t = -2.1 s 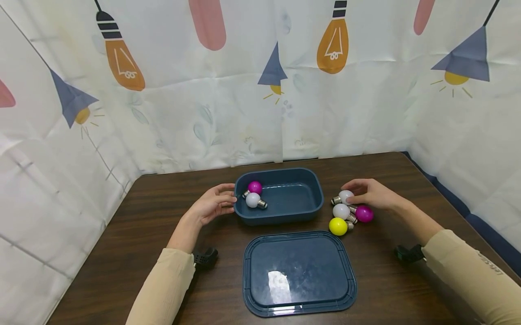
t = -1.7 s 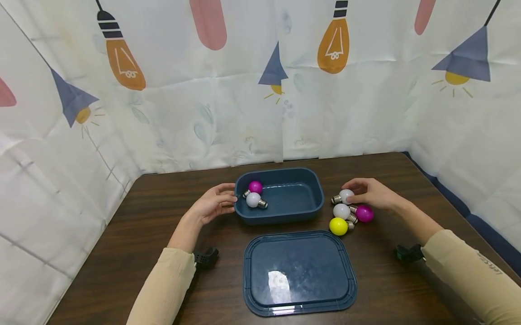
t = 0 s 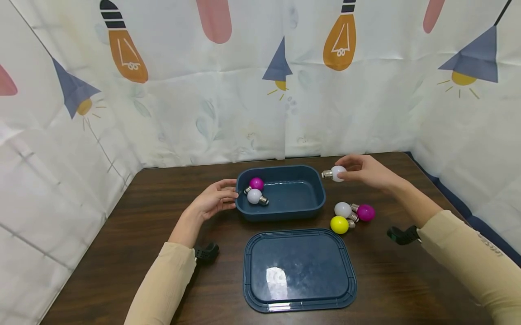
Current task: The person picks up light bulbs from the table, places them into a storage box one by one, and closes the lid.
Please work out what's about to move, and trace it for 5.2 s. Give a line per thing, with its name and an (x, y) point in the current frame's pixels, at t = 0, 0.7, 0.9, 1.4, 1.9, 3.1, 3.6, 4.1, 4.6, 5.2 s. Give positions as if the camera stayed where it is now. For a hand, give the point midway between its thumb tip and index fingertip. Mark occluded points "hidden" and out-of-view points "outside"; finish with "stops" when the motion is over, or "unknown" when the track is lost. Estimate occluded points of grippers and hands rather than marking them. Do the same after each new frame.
white light bulb: (336, 173) (322, 173) (318, 174) (311, 176) (301, 181) (285, 191) (279, 196) (274, 200) (270, 202) (266, 204)
right hand: (331, 171) (316, 170) (312, 171) (305, 174) (295, 179) (276, 190) (271, 195) (264, 199) (260, 203) (257, 205)

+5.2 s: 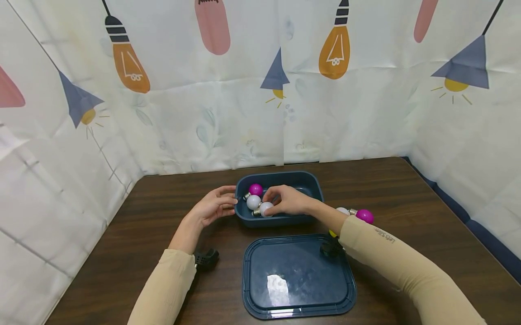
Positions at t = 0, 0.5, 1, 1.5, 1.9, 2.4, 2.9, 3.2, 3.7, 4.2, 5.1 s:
right hand: (256, 210) (255, 212) (257, 210) (266, 202) (280, 195) (304, 189) (326, 195) (339, 197) (352, 196) (358, 207) (357, 215)

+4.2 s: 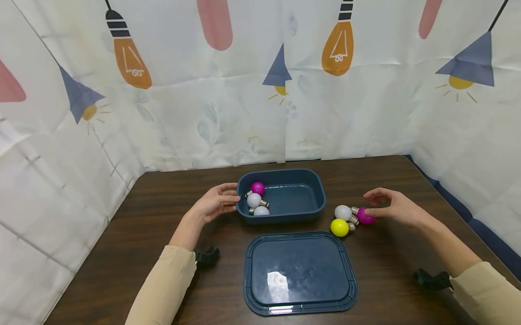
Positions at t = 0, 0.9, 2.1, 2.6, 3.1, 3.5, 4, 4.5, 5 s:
magenta light bulb: (365, 216) (366, 213) (361, 196) (354, 187) (349, 183) (341, 179) (325, 176) (310, 176) (295, 177)
right hand: (360, 205) (358, 213) (355, 194) (349, 187) (343, 182) (335, 177) (319, 175) (302, 175) (287, 176)

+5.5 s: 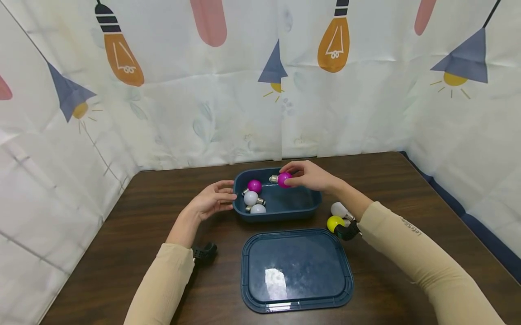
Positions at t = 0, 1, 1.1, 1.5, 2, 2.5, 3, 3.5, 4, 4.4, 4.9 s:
magenta light bulb: (283, 180) (276, 183) (275, 184) (273, 186) (272, 189) (270, 191) stops
right hand: (274, 179) (268, 182) (267, 183) (265, 185) (263, 187) (261, 190) (259, 192) (266, 188) (281, 183) (293, 178) (306, 178)

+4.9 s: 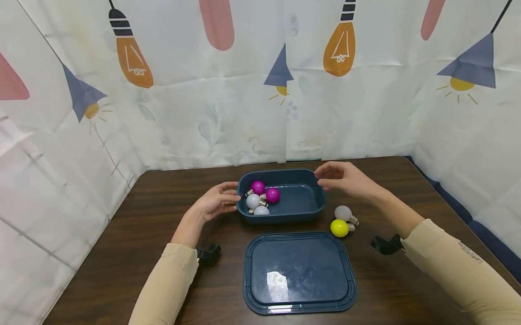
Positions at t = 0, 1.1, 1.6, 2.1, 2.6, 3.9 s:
right hand: (311, 180) (338, 196) (339, 206) (336, 211) (335, 211) (341, 208)

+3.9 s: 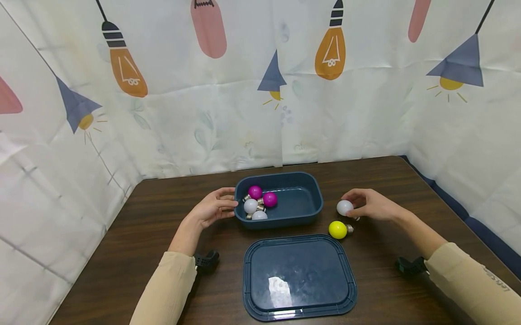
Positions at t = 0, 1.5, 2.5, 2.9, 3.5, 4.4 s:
white light bulb: (346, 209) (339, 187) (321, 176) (314, 175) (301, 176) (289, 180)
right hand: (338, 209) (333, 186) (314, 174) (308, 173) (293, 175) (281, 179)

